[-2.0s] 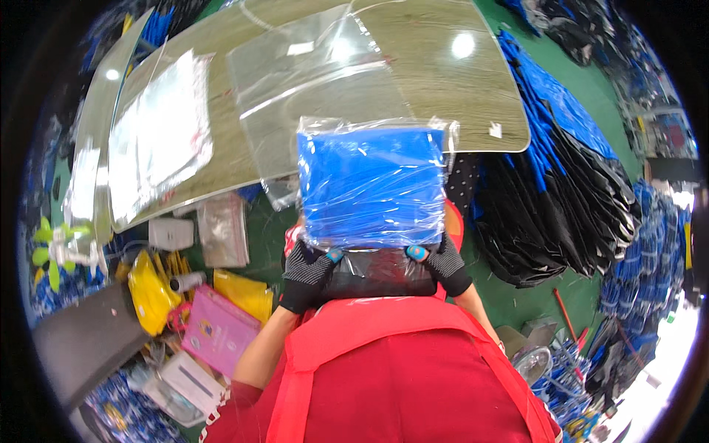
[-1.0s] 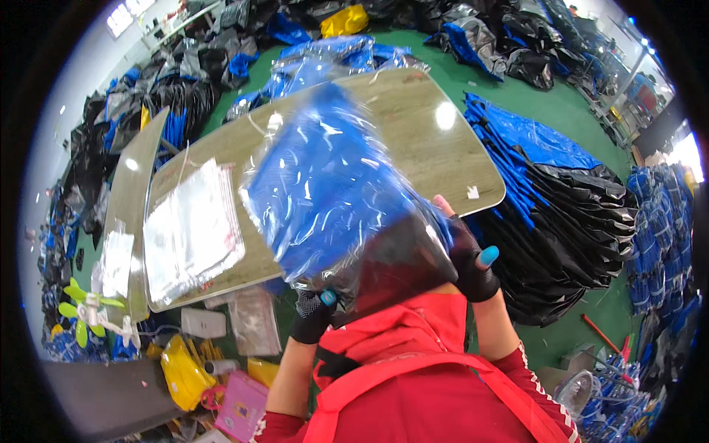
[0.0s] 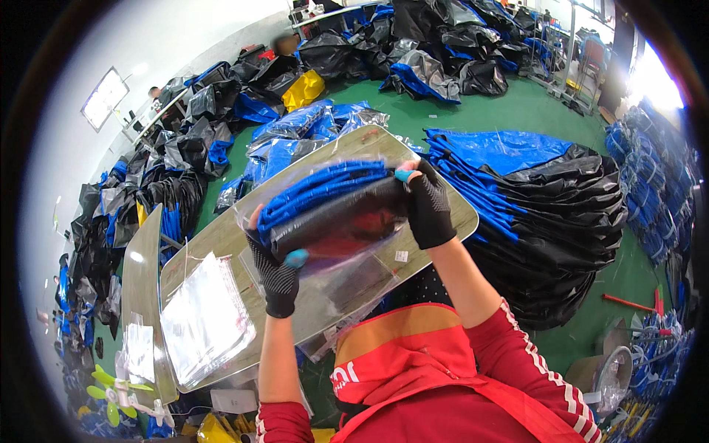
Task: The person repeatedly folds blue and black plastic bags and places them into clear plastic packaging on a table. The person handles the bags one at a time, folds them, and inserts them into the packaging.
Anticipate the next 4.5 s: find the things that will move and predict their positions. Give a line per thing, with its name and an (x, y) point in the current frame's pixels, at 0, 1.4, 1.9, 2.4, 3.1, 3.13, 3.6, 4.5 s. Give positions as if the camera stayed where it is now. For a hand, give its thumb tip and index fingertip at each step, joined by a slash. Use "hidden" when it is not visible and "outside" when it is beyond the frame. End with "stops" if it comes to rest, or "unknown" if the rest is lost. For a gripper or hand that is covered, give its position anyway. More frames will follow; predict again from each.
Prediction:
blue and black plastic bag: (330, 210) (373, 316) (366, 313) (367, 312) (371, 311) (372, 310) (374, 313) hidden
clear plastic packaging sleeve: (330, 221) (361, 298) (354, 289) (358, 293) (369, 305) (370, 305) (371, 306) hidden
left hand: (290, 246)/(257, 215) (281, 248)/(293, 247) (283, 254)/(292, 250) (283, 257)/(295, 254) (300, 322)/(308, 317) (298, 326)/(307, 321) (300, 280)/(299, 265) (252, 271)/(237, 250)
right hand: (398, 173)/(393, 172) (350, 210)/(350, 207) (298, 250)/(293, 244) (343, 162)/(345, 156) (421, 266)/(401, 263) (426, 266)/(405, 264) (401, 298)/(407, 270) (517, 160)/(523, 162)

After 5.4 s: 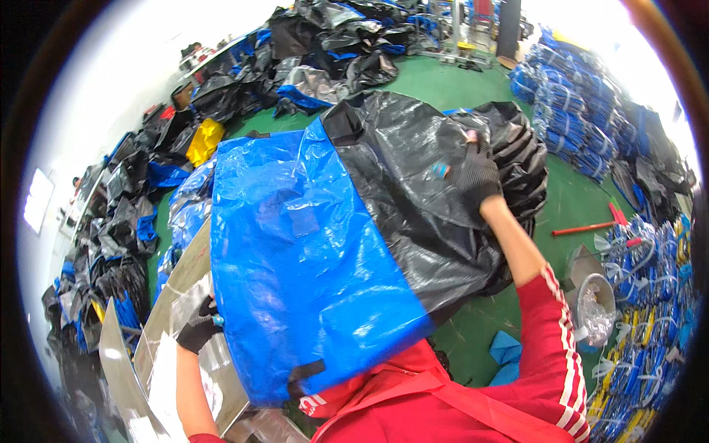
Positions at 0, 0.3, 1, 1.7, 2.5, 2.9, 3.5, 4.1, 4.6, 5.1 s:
blue and black plastic bag: (360, 227) (335, 241) (256, 310) (236, 293) (255, 326) (251, 347) (255, 312) (281, 291) (279, 278) (265, 307)
left hand: (218, 313)/(219, 288) (210, 280)/(207, 275) (252, 320)/(240, 301) (342, 273)/(330, 245) (256, 366)/(237, 352) (197, 372)/(182, 362) (275, 306)/(254, 281) (322, 284)/(312, 258) (343, 282)/(345, 258) (251, 395)/(248, 375)
right hand: (437, 174)/(461, 150) (424, 173)/(435, 166) (337, 202)/(353, 177) (247, 177)/(242, 152) (357, 278)/(329, 279) (390, 268)/(367, 273) (305, 257)/(289, 225) (324, 241)/(306, 218) (321, 252)/(323, 245) (313, 237)/(320, 229)

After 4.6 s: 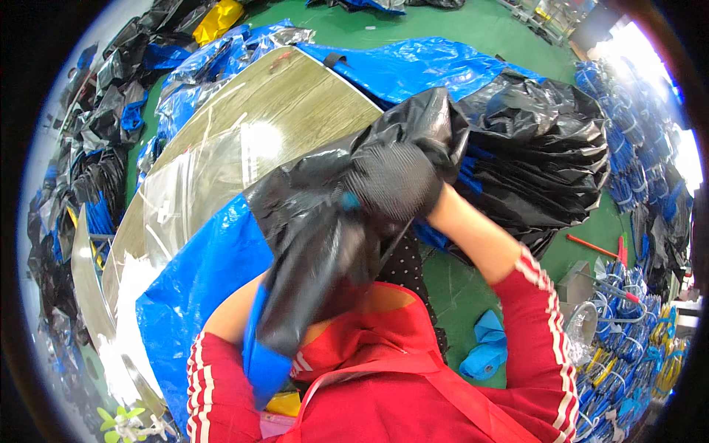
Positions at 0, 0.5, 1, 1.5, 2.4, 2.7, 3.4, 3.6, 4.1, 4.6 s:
blue and black plastic bag: (294, 238) (274, 254) (265, 261) (263, 259) (277, 239) (279, 233) (235, 268) (244, 287) (259, 282) (239, 289)
left hand: (364, 230)/(376, 201) (228, 345)/(225, 321) (193, 369)/(192, 372) (276, 273)/(254, 236) (312, 234)/(288, 197) (340, 225)/(307, 178) (329, 277)/(322, 239) (269, 300)/(257, 264) (185, 323)/(160, 321) (169, 352)/(179, 338)
right hand: (355, 194)/(358, 184) (338, 159)/(348, 150) (338, 150)/(354, 144) (329, 148)/(343, 137) (354, 168)/(340, 145) (408, 135)/(423, 112) (295, 289)/(258, 256) (294, 310)/(261, 282) (236, 282)/(227, 241) (223, 295)/(207, 270)

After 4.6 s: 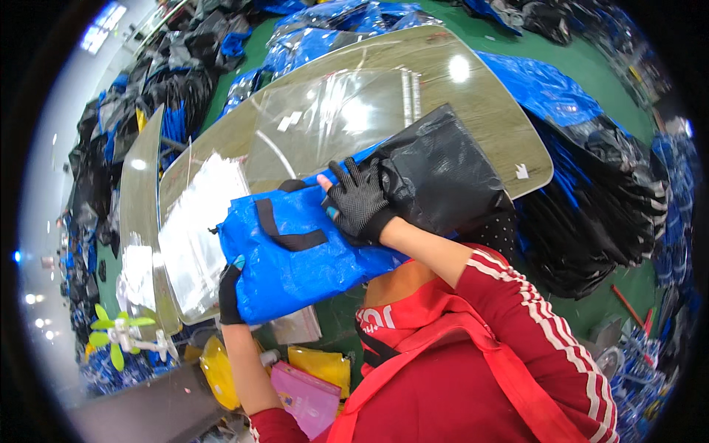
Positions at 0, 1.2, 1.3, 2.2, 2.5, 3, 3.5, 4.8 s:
blue and black plastic bag: (354, 216) (430, 192) (429, 193) (498, 182) (498, 212) (450, 233) (406, 267) (403, 281)
clear plastic packaging sleeve: (341, 116) (341, 116) (341, 116) (371, 156) (383, 180) (382, 159) (378, 164) (387, 187)
left hand: (238, 259)/(250, 251) (405, 168)/(385, 156) (430, 146)/(422, 118) (406, 206)/(397, 174) (396, 203)/(391, 197) (388, 197)/(386, 191) (367, 239)/(367, 224) (335, 239)/(340, 231)
right hand: (337, 216)/(329, 185) (459, 226)/(462, 169) (467, 232)/(465, 175) (545, 210)/(535, 185) (555, 211)/(540, 190) (501, 240)/(494, 213) (451, 183)/(447, 184) (461, 215)/(462, 211)

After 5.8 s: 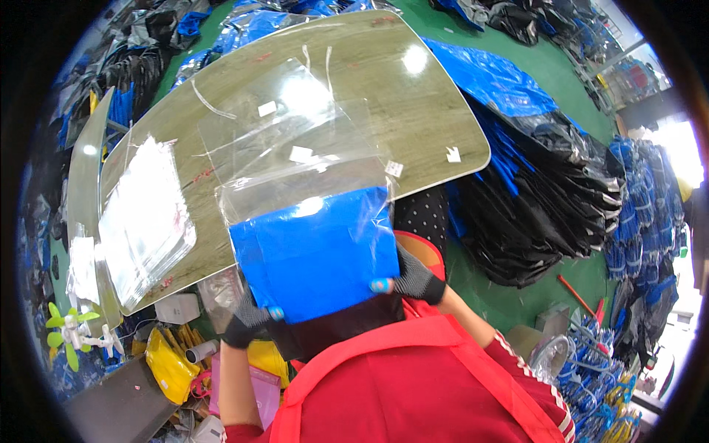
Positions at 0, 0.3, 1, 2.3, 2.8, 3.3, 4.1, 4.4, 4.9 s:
blue and black plastic bag: (321, 271) (346, 274) (347, 272) (346, 273) (343, 276) (356, 274) (340, 268) (349, 266) (352, 273)
clear plastic packaging sleeve: (308, 194) (335, 189) (326, 195) (340, 235) (333, 235) (341, 241) (336, 250) (344, 244) (348, 252)
left hand: (280, 301)/(271, 263) (301, 288)/(300, 280) (261, 267)/(267, 257) (302, 300)/(287, 258) (279, 285)/(282, 264) (299, 283)/(295, 263) (267, 263)/(273, 253) (306, 316)/(304, 316) (278, 279)/(278, 258)
right hand: (370, 285)/(371, 233) (402, 251)/(400, 254) (408, 255)/(408, 245) (406, 291)/(396, 257) (395, 267)/(398, 237) (435, 229)/(425, 211) (396, 246)/(389, 238) (406, 312)/(398, 270) (415, 273)/(406, 264)

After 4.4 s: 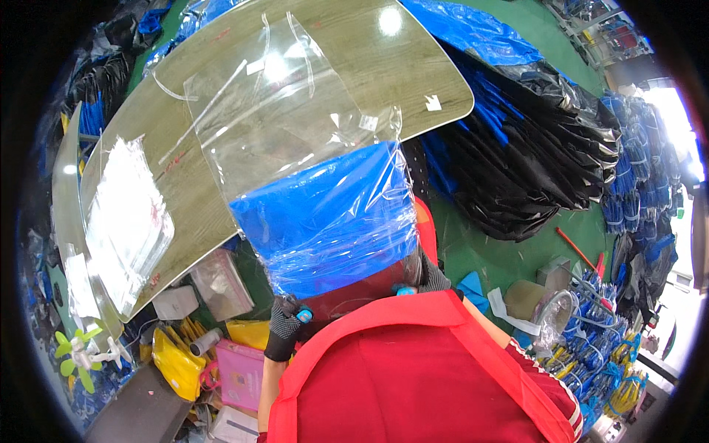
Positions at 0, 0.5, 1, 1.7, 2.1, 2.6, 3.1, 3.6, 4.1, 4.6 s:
blue and black plastic bag: (332, 233) (335, 241) (289, 140) outside (242, 22) hidden (302, 212) (287, 203) (298, 197) (307, 206)
clear plastic packaging sleeve: (323, 210) (329, 220) (276, 120) outside (243, 37) hidden (290, 176) (279, 174) (287, 171) (301, 198)
left hand: (295, 291)/(294, 291) (259, 256)/(259, 235) (271, 253)/(261, 229) (183, 103)/(141, 65) (104, 102)/(124, 72) unknown
right hand: (396, 277)/(384, 232) (403, 233)/(394, 225) (430, 185)/(390, 150) (544, 5)/outside outside unknown

